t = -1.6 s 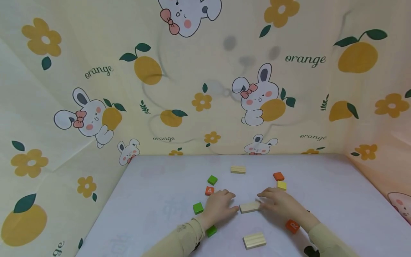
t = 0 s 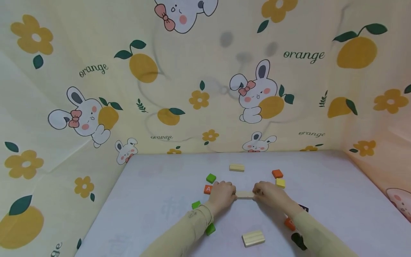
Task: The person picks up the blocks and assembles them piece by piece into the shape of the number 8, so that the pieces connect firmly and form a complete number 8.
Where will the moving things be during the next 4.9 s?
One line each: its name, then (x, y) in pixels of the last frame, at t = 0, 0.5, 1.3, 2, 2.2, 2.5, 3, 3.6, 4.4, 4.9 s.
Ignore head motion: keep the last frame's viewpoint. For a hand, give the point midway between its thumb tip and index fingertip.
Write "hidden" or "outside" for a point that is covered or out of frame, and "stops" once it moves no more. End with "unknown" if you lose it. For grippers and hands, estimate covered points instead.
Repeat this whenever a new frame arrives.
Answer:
orange letter R block: (291, 223) (291, 223) (291, 223) (291, 223) (291, 224) (289, 221) (282, 217) (268, 206) (260, 199) (261, 199)
right hand: (257, 196) (257, 193) (276, 202) (297, 221) (297, 222) (294, 221) (287, 218) (274, 206) (266, 201) (266, 200)

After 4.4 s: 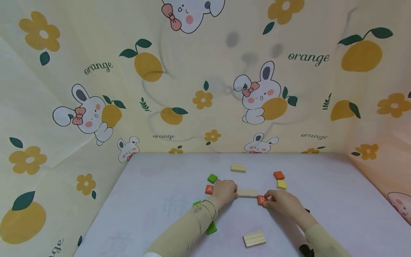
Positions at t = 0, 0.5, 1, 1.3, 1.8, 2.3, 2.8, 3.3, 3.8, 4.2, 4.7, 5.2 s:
yellow square block: (281, 185) (281, 185) (281, 185) (281, 185) (281, 185) (281, 184) (281, 184) (281, 185) (274, 185) (267, 186) (259, 187) (259, 186)
right hand: (268, 202) (268, 201) (268, 201) (268, 200) (276, 191) (289, 185) (289, 186) (288, 186) (281, 187) (274, 187) (267, 187) (265, 188)

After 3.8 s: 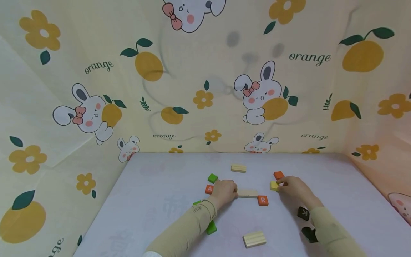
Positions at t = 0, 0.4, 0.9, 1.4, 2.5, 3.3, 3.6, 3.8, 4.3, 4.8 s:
yellow square block: (274, 186) (267, 186) (260, 187) stops
left hand: (240, 195) (240, 195) (240, 195) (240, 194) (238, 191) (217, 176) stops
right hand: (281, 187) (274, 187) (267, 187) stops

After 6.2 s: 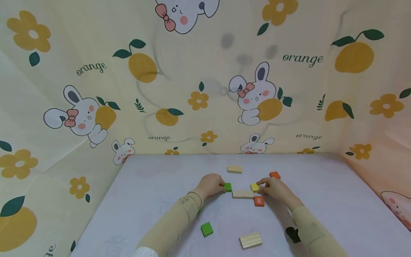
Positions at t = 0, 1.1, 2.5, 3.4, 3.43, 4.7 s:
orange letter A block: (206, 191) (206, 191) (206, 191) (206, 191) (206, 192) (225, 201)
left hand: (229, 189) (230, 188) (215, 190) (207, 191) (207, 191) (226, 201)

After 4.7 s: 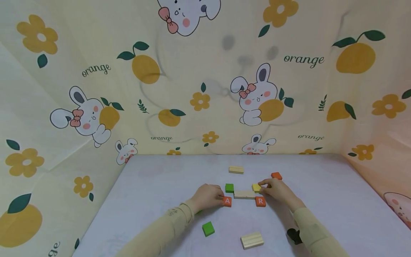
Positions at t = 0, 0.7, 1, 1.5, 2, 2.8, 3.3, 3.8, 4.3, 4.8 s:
green square block: (196, 209) (196, 209) (196, 209) (196, 209) (196, 209) (196, 209) (196, 208) (196, 208) (197, 204) (202, 194)
left hand: (228, 201) (231, 202) (232, 202) (232, 202) (227, 198) (203, 204) (197, 208) (197, 210) (198, 206) (203, 197)

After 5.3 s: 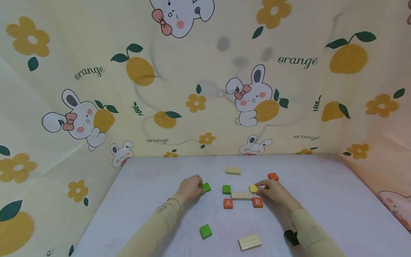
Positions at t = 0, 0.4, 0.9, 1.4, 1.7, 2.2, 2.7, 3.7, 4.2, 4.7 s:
green square block: (205, 188) (209, 184) (214, 182) (218, 181) (220, 180) (222, 180) (224, 180) (229, 181) stops
left hand: (207, 191) (211, 187) (214, 187) (219, 184) (220, 184) (222, 183) (225, 180) (230, 179) stops

